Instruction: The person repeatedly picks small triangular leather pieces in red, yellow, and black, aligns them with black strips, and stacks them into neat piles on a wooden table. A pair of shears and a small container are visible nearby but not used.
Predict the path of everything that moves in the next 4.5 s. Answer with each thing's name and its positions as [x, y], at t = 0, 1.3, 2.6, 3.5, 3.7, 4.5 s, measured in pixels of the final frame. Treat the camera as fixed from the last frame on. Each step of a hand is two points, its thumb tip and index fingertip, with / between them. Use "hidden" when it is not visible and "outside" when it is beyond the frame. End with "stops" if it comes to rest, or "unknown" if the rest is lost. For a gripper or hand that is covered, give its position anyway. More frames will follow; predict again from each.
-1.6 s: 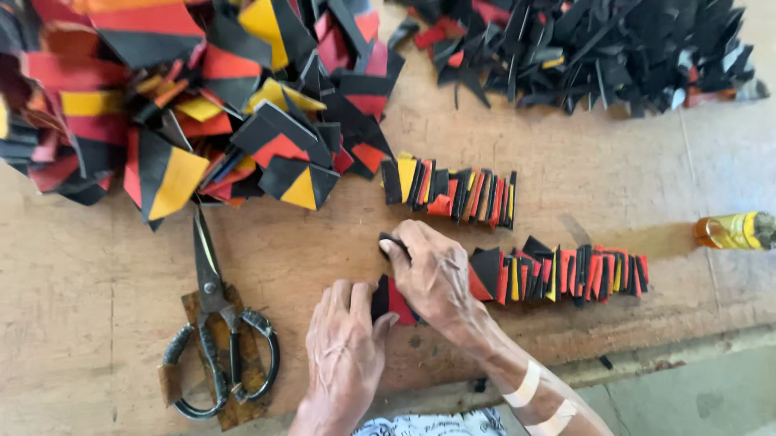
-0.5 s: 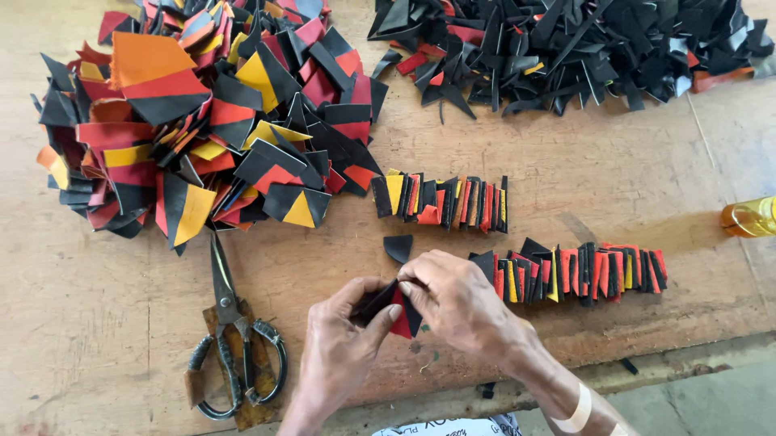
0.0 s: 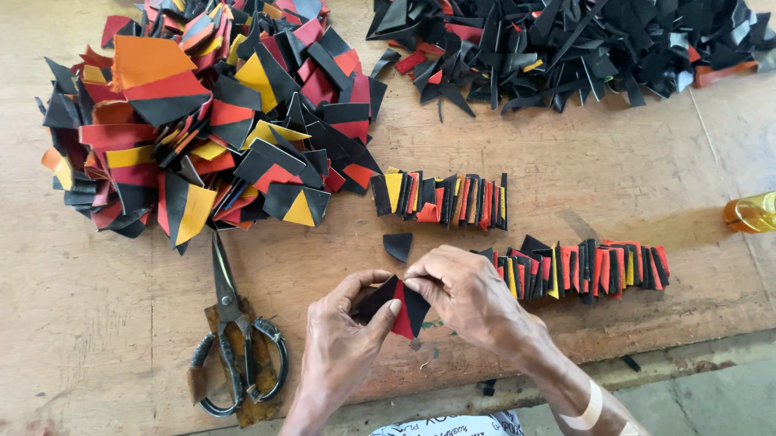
black and crimson leather patch: [395, 308] [275, 218] stops
black and yellow leather patch: hidden [494, 196] [551, 177] [376, 242] [391, 254] [371, 246]
narrow black leather strip: hidden [500, 184] [581, 162] [403, 381] [439, 267] [408, 230]
left hand: [396, 301]/[388, 276] [485, 233]/[490, 178] [504, 230]/[502, 192] [387, 246]/[393, 236] [393, 248]/[390, 236] [380, 252]/[377, 228]
right hand: [412, 282]/[419, 274] [500, 212]/[510, 197] [586, 192]/[597, 182] [433, 352]/[425, 340] [445, 285]/[448, 273] [417, 264]/[414, 231]

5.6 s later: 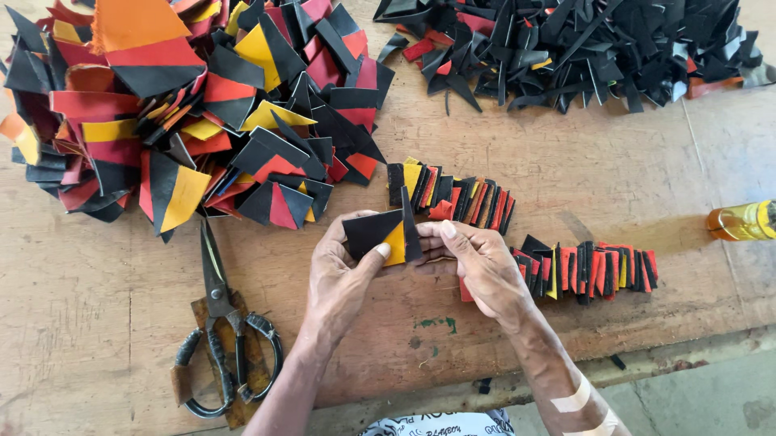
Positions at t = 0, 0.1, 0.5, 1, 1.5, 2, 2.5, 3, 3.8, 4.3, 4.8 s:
black and yellow leather patch: [376, 239] [377, 238] [375, 239] [370, 237] [371, 238] [371, 237] [373, 237] [374, 246] [375, 256] [375, 261] [381, 270]
narrow black leather strip: [410, 225] [410, 225] [415, 226] [408, 224] [408, 222] [402, 222] [406, 223] [408, 236] [410, 245] [408, 253] [411, 255]
left hand: [388, 246]/[380, 216] [388, 247]/[381, 217] [388, 246]/[376, 215] [395, 255]/[370, 209] [397, 255]/[361, 202] [394, 254]/[364, 203] [395, 255]/[375, 211] [394, 253]/[382, 222] [392, 254]/[379, 232] [398, 259]/[384, 238] [389, 255]/[387, 239]
right hand: [444, 228]/[413, 229] [422, 250]/[414, 230] [421, 256]/[413, 235] [418, 252]/[412, 233] [411, 251]/[411, 235] [414, 252]/[409, 237] [414, 253]/[412, 238] [419, 252]/[414, 239] [412, 248]/[407, 240] [411, 258]/[409, 249] [417, 255]/[415, 242]

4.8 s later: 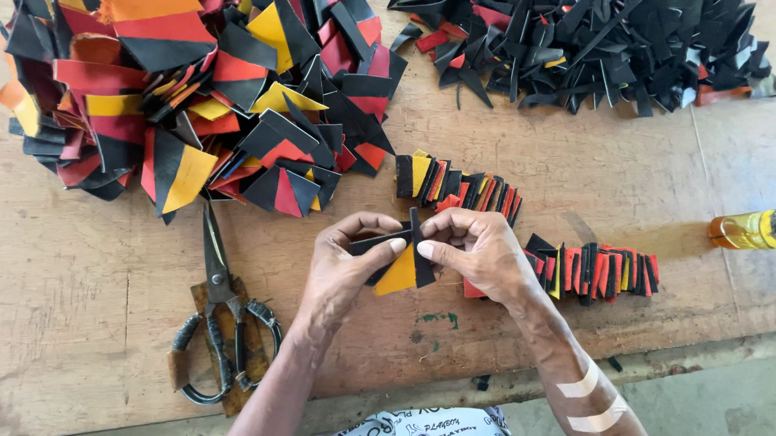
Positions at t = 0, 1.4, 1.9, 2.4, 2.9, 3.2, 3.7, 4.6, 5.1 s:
black and yellow leather patch: [388, 262] [389, 266] [394, 267] [365, 262] [387, 283] [384, 282] [382, 283] [396, 281] [395, 275]
narrow black leather strip: [420, 248] [418, 254] [419, 264] [368, 239] [404, 257] [405, 257] [402, 258] [395, 255] [394, 250]
black rounded wedge rubbing tool: hidden hidden [412, 226] [401, 230] [418, 282] [418, 287] [411, 295] [447, 222] [425, 307]
left hand: [398, 247]/[396, 230] [402, 244]/[394, 225] [408, 249]/[403, 233] [359, 283]/[343, 243] [387, 310]/[387, 281] [386, 309]/[391, 282] [386, 306]/[385, 280] [375, 301]/[370, 281] [384, 304]/[380, 288]
right hand: [425, 248]/[423, 235] [421, 245]/[420, 235] [418, 251]/[419, 245] [409, 233]/[408, 214] [410, 275]/[418, 266] [408, 276]/[416, 273] [398, 273]/[408, 273] [443, 227]/[455, 229] [426, 311]/[437, 314]

